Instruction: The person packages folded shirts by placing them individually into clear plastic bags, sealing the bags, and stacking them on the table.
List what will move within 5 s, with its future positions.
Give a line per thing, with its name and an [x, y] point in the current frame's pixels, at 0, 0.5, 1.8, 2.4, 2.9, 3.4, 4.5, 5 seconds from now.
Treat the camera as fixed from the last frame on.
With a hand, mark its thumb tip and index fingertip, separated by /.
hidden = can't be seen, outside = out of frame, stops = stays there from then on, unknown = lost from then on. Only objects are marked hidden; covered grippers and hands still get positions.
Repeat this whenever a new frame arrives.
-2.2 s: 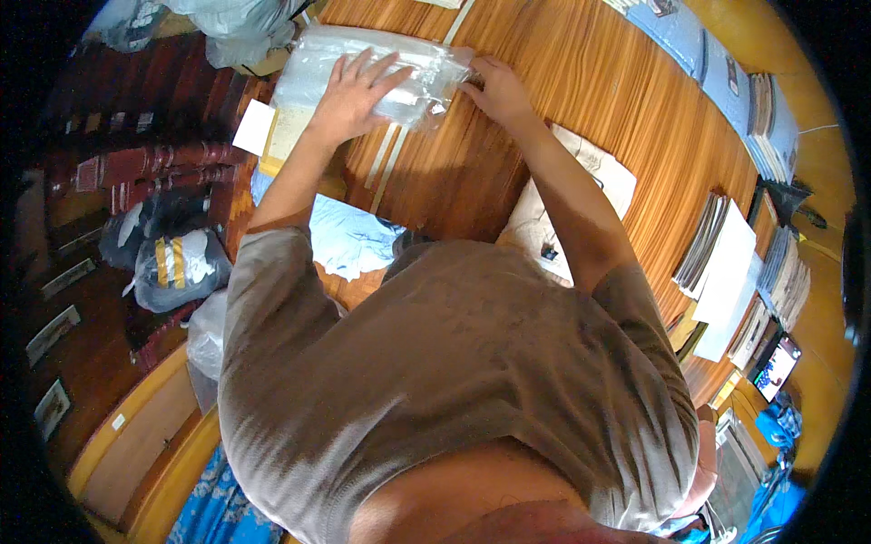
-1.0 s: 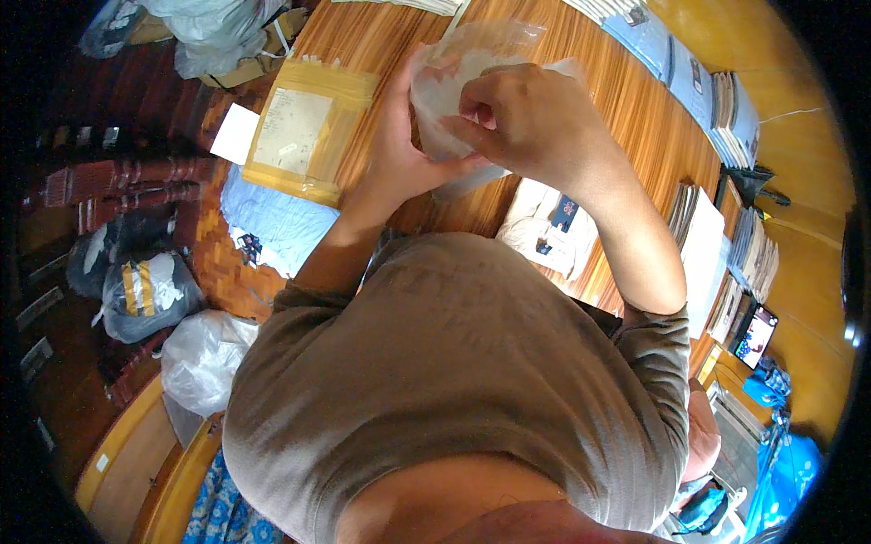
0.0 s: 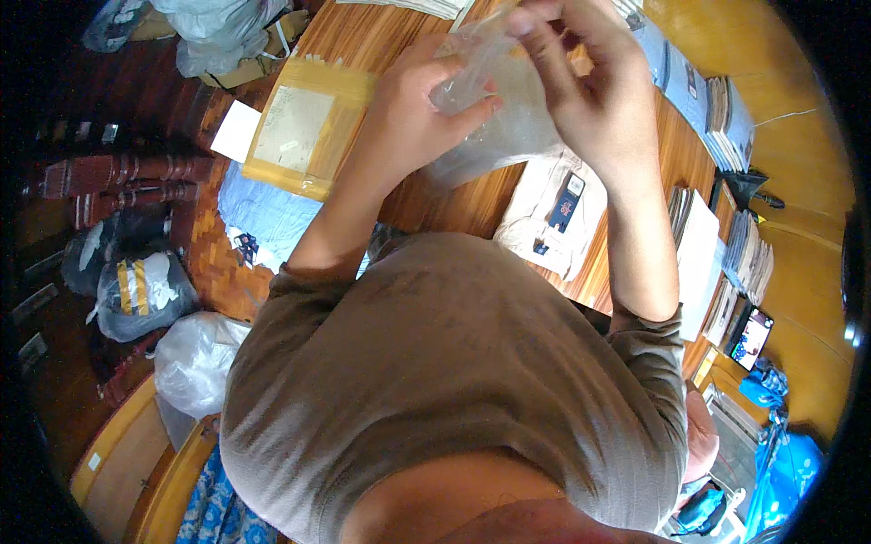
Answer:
pack of clear plastic bags: [490, 125] [512, 130] [448, 84] stops
single clear plastic bag: [487, 52] [661, 84] [661, 220] [624, 133] [599, 152] [572, 120] [566, 134] [555, 154]
left hand: [496, 115]/[484, 67] [512, 125]/[491, 71] [611, 204]/[609, 198] [619, 201]/[626, 198] [569, 141]/[562, 130] [544, 118]/[531, 107] [529, 132]/[519, 129] [506, 171]/[501, 166]
right hand: [493, 58]/[491, 52] [797, 108]/[779, 93] [746, 230]/[735, 213] [645, 212]/[640, 200] [647, 163]/[634, 156] [597, 159]/[596, 159] [594, 188]/[594, 182] [591, 197]/[592, 188]

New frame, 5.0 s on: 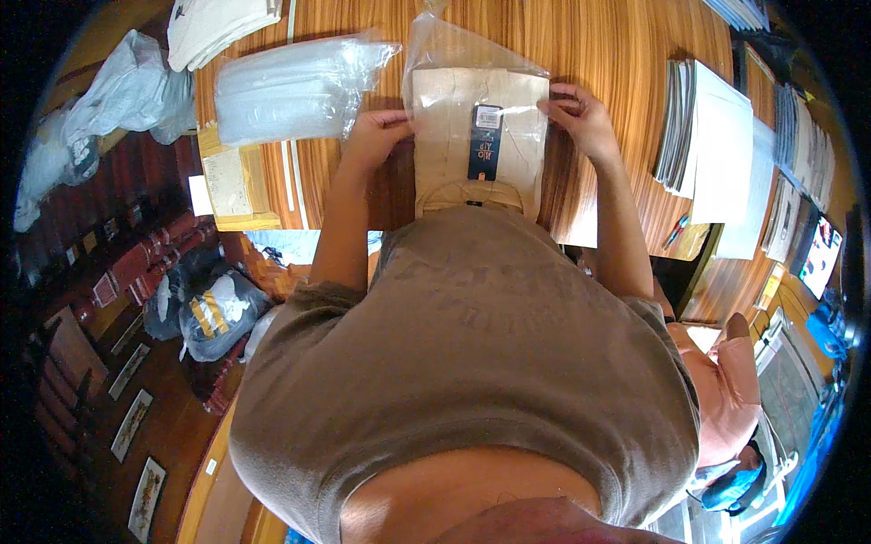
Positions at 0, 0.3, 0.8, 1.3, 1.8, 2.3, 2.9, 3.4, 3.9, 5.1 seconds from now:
single clear plastic bag: [474, 75] [476, 84] [478, 124] [469, 105] [474, 105] [504, 155] [588, 216] [509, 120] [509, 80] [527, 94]
folded cream shirt with navy tag: [479, 141] [480, 141] [478, 143] [468, 107] [472, 101] [503, 151] [571, 205] [504, 117] [503, 70] [520, 78]
left hand: [418, 123]/[417, 116] [427, 129]/[428, 111] [419, 191]/[421, 186] [500, 168]/[498, 155] [501, 224]/[520, 185] [489, 222]/[514, 212] [503, 195]/[520, 179] [527, 141]/[527, 104] [537, 114]/[554, 95] [564, 154]/[588, 145]
right hand: [543, 106]/[549, 92] [538, 130]/[548, 104] [537, 195]/[543, 189] [554, 154]/[549, 157] [519, 137]/[516, 157] [543, 211]/[536, 215] [563, 258]/[621, 226] [538, 178]/[514, 171] [572, 163]/[576, 149] [575, 178]/[576, 167]

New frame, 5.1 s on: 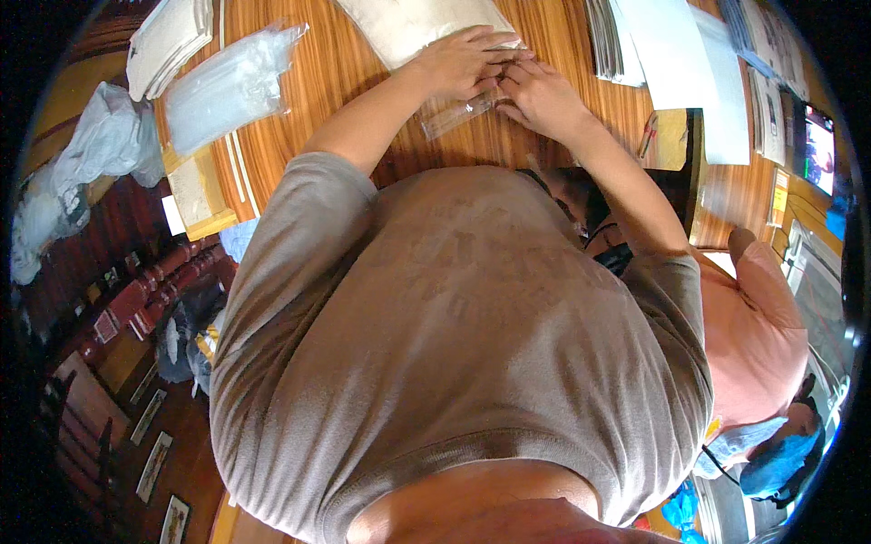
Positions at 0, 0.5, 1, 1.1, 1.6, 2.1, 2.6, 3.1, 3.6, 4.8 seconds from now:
single clear plastic bag: [435, 33] [443, 38] [444, 41] [444, 41] [445, 43] [437, 49] [437, 74] [421, 49] [420, 55] [451, 62]
folded cream shirt with navy tag: [429, 23] [436, 30] [440, 34] [439, 34] [442, 35] [433, 40] [433, 68] [421, 49] [420, 55] [451, 62]
left hand: [496, 82]/[519, 67] [497, 80]/[530, 70] [497, 81]/[531, 72] [498, 80]/[532, 71] [497, 80]/[533, 73] [495, 86]/[526, 65] [426, 177]/[429, 151] [373, 76]/[386, 80] [369, 73]/[366, 84] [409, 69]/[407, 27]
right hand: [509, 97]/[507, 86] [500, 119]/[494, 108] [479, 132]/[472, 118] [472, 132]/[463, 119] [450, 141]/[447, 133] [519, 116]/[507, 98] [528, 126]/[530, 120] [481, 40]/[489, 46] [483, 33]/[493, 41] [456, 43]/[457, 6]

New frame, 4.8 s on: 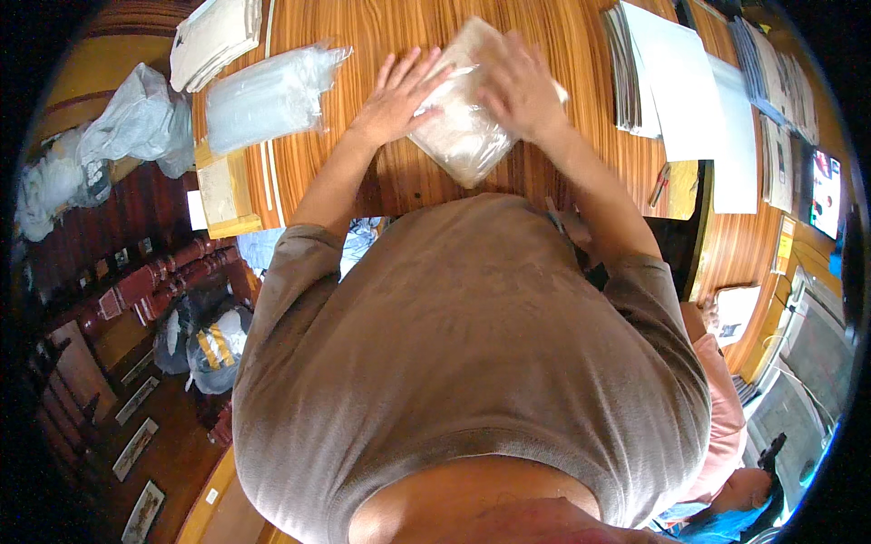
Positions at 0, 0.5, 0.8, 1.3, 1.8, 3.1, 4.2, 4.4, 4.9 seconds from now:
single clear plastic bag: [483, 103] [483, 121] [484, 121] [479, 120] [477, 123] [473, 123] [475, 91] [458, 34] hidden
folded cream shirt with navy tag: [483, 103] [483, 120] [484, 121] [479, 120] [476, 123] [473, 123] [475, 91] [457, 34] hidden
left hand: [443, 105]/[445, 64] [488, 107]/[486, 76] [484, 110]/[484, 79] [461, 169]/[448, 108] [419, 99]/[406, 77] [496, 117]/[504, 88] [433, 115]/[424, 110] [394, 69]/[389, 63] outside
right hand: [489, 85]/[493, 49] [487, 99]/[496, 68] [482, 105]/[496, 72] [474, 101]/[492, 65] [519, 132]/[545, 116] [502, 116]/[522, 87] [517, 93]/[525, 84] [509, 58]/[512, 46] unknown

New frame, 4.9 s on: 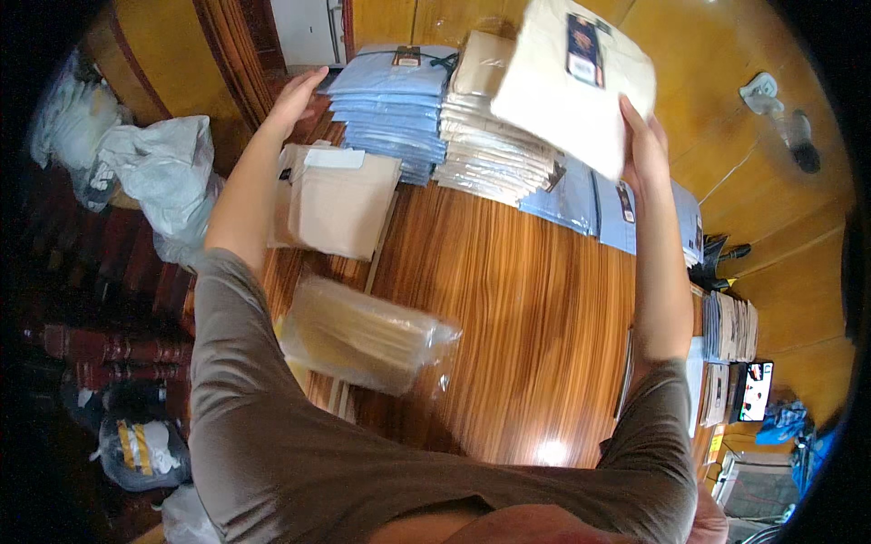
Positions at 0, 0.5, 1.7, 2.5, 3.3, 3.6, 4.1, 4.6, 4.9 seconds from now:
single clear plastic bag: [574, 82] [527, 75] [520, 75] [520, 75] hidden hidden hidden hidden hidden
folded cream shirt with navy tag: [574, 82] [527, 75] [520, 75] [520, 75] hidden hidden hidden hidden hidden
folded cream shirt with navy tag: [335, 199] [335, 199] [330, 199] [322, 203] [515, 372] [525, 420] [528, 425] [525, 426] [531, 429]
left hand: [326, 68]/[321, 77] [357, 68]/[365, 79] [288, 172]/[275, 189] [298, 261]/[322, 254] [453, 361]/[485, 338] [487, 421]/[487, 404] [484, 416]/[479, 398] stops
right hand: [622, 100]/[616, 98] [561, 68]/[591, 68] [395, 207]/[402, 206] [354, 196]/[371, 188] [544, 378]/[542, 361] [556, 424]/[556, 413] [531, 360]/[519, 354] [551, 416]/[553, 401] [536, 419]/[537, 394]

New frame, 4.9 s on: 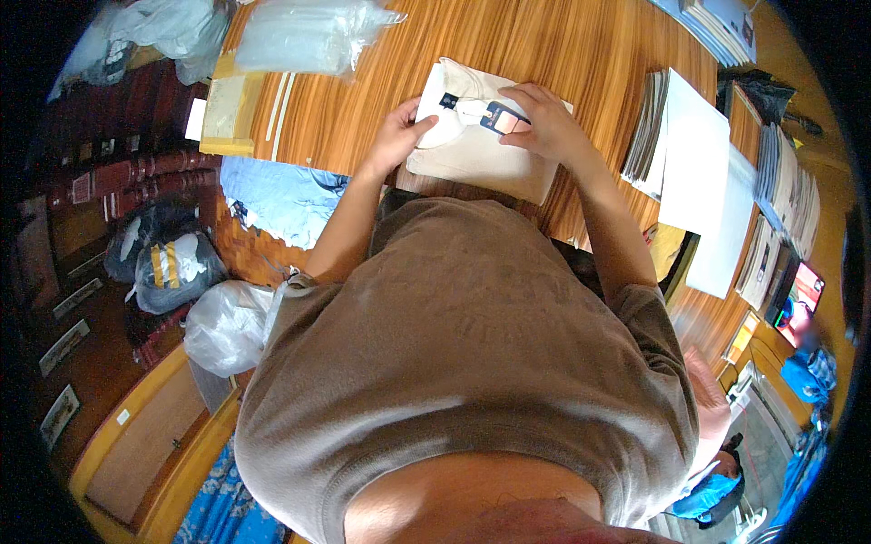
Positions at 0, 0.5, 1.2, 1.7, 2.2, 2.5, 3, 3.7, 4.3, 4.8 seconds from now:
folded cream shirt with navy tag: [490, 131] [488, 132] [490, 133] [490, 132] [496, 120] [507, 120] [509, 140] [505, 144] [511, 140] [515, 138]
left hand: [437, 118]/[440, 103] [480, 128]/[488, 90] [467, 123]/[478, 90] [452, 113]/[456, 92] [444, 115]/[440, 89] [440, 118]/[432, 110] [441, 177]/[433, 183] [440, 187]/[436, 169] [435, 191]/[435, 178] [444, 180]/[442, 170]
right hand: [508, 133]/[505, 94] [521, 120]/[524, 109] [532, 145]/[531, 129] [551, 139]/[555, 125] [559, 129]/[589, 116] [562, 146]/[576, 146] [540, 202]/[546, 201] [535, 224]/[536, 218] [533, 226]/[542, 215] [540, 214]/[545, 207]

